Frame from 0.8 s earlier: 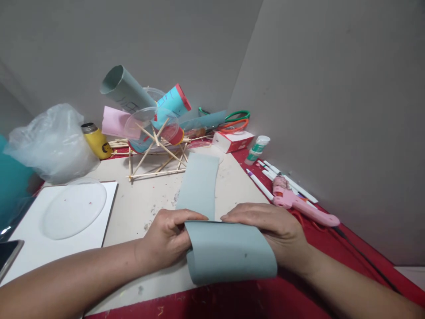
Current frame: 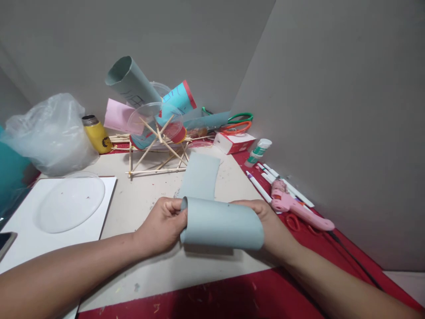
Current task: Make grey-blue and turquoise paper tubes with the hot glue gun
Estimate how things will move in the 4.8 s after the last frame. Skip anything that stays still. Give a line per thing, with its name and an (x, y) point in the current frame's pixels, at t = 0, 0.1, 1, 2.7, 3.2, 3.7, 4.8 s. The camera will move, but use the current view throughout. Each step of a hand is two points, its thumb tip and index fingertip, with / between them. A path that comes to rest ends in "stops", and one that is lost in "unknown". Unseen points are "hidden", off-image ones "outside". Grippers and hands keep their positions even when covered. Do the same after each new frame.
long grey-blue paper strip: (222, 225) (222, 225) (212, 226) (226, 234) (247, 176) (241, 181) (224, 195)
short grey-blue paper strip: (199, 180) (199, 180) (199, 180) (199, 180) (197, 191) (207, 198) (242, 178)
left hand: (205, 219)/(191, 230) (207, 222)/(191, 231) (201, 222)/(200, 229) (205, 228)/(189, 238) (181, 193)/(178, 181) (191, 202)/(190, 186) (186, 187)/(190, 194)
right hand: (222, 232)/(228, 225) (222, 232)/(230, 230) (250, 213)/(241, 205) (222, 231)/(223, 231) (240, 181)/(239, 174) (230, 191)/(230, 181) (224, 199)/(222, 190)

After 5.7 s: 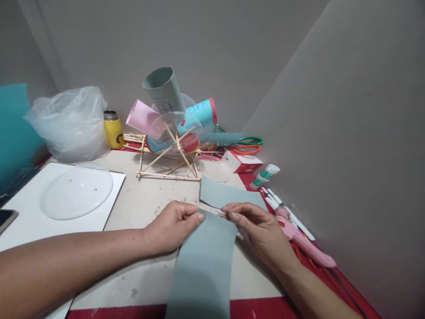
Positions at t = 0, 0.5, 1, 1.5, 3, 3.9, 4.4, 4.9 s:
long grey-blue paper strip: (205, 268) (202, 261) (198, 260) (198, 262) (185, 260) (186, 255) (187, 251) (187, 249)
short grey-blue paper strip: (231, 195) (231, 195) (231, 195) (231, 195) (243, 200) (275, 103) (222, 138) (236, 141)
left hand: (211, 215)/(196, 233) (197, 202)/(196, 212) (205, 210)/(203, 214) (205, 213)/(203, 217) (199, 208)/(196, 210) (201, 209)/(197, 212) (201, 206)/(196, 212) (193, 197)/(191, 203)
right hand: (229, 214)/(229, 214) (237, 208)/(234, 199) (222, 218)/(215, 203) (219, 226)/(208, 217) (221, 214)/(217, 190) (251, 134)/(245, 124) (238, 148)/(230, 151) (241, 169)/(232, 167)

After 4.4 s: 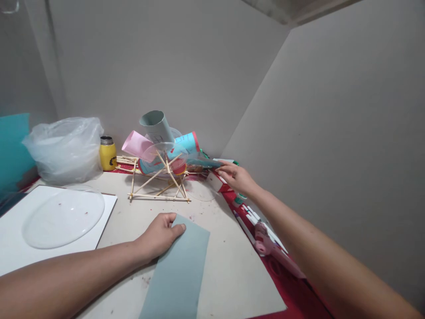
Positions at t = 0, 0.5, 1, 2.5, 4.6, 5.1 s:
long grey-blue paper strip: (179, 273) (179, 271) (182, 268) (197, 224) (210, 245) (216, 247)
short grey-blue paper strip: (207, 162) (219, 166) stops
left hand: (191, 225)/(187, 232) (184, 217)/(182, 223) (180, 211)/(176, 215) (183, 227)/(188, 225) (191, 230)/(186, 247) (192, 228)/(186, 248)
right hand: (220, 172)/(214, 174) (224, 190)/(217, 188) (217, 290)/(202, 275) (226, 215)/(222, 221) unknown

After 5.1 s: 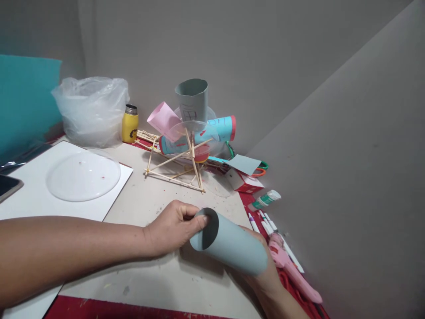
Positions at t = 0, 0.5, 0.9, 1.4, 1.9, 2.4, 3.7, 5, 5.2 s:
long grey-blue paper strip: (230, 243) (228, 242) (219, 236) (211, 225) (210, 231) (211, 233) (209, 229) (254, 217) (268, 221)
left hand: (212, 218)/(200, 235) (214, 223)/(205, 238) (214, 239)/(205, 243) (215, 235)/(206, 244) (216, 237)/(206, 241) (215, 241)/(204, 243) (210, 232)/(206, 236) (210, 210)/(208, 218) (212, 211)/(207, 218)
right hand: (224, 234)/(220, 233) (223, 234)/(220, 238) (222, 239)/(218, 243) (227, 231)/(226, 250) (224, 234)/(222, 245) (224, 238)/(223, 247) (225, 238)/(220, 246) (236, 229)/(234, 228) (239, 228)/(237, 232)

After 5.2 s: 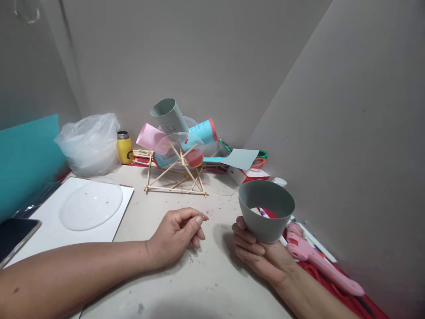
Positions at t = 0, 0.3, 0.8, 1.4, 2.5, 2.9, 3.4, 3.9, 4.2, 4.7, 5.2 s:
long grey-blue paper strip: (266, 215) (232, 219) (220, 254) (218, 268) (210, 244) (214, 251) (216, 250) (215, 239) (205, 231) (206, 238) (214, 285)
pink hot glue gun: (319, 261) (319, 261) (319, 261) (319, 261) (319, 261) (319, 261) (319, 261) (319, 261) (311, 253) (299, 241) (399, 252)
left hand: (206, 216)/(207, 223) (202, 205)/(200, 222) (218, 247)/(222, 243) (207, 254)/(222, 242) (203, 237)/(214, 232) (202, 239)/(213, 234) (196, 236)/(212, 231) (190, 230)/(207, 225) (193, 225)/(205, 221) (194, 228)/(210, 223) (203, 226)/(206, 226)
right hand: (239, 228)/(240, 232) (231, 236)/(230, 234) (229, 238)/(220, 243) (230, 242)/(215, 237) (223, 231)/(210, 228) (223, 236)/(210, 234) (224, 240)/(211, 230) (223, 239)/(212, 219) (266, 232)/(253, 214) (317, 265)/(305, 247) (374, 261)/(346, 231)

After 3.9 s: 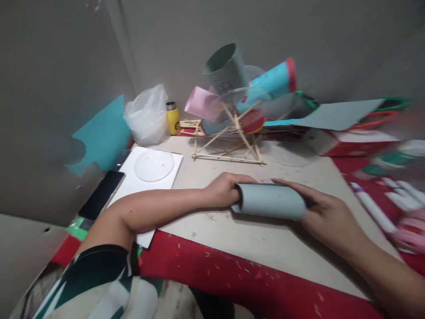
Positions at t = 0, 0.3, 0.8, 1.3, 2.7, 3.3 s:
long grey-blue paper strip: (270, 201) (260, 193) (262, 199) (267, 236) (276, 253) (271, 246)
pink hot glue gun: (412, 230) (415, 228) (422, 224) outside (299, 182) (307, 191)
left hand: (239, 191)/(261, 188) (244, 186)/(259, 183) (245, 188)/(265, 185) (255, 187)/(259, 188) (269, 224)/(274, 212) (267, 240)/(267, 211)
right hand: (280, 203)/(268, 183) (354, 201)/(335, 181) outside outside (285, 189)/(279, 174) (294, 186)/(271, 176)

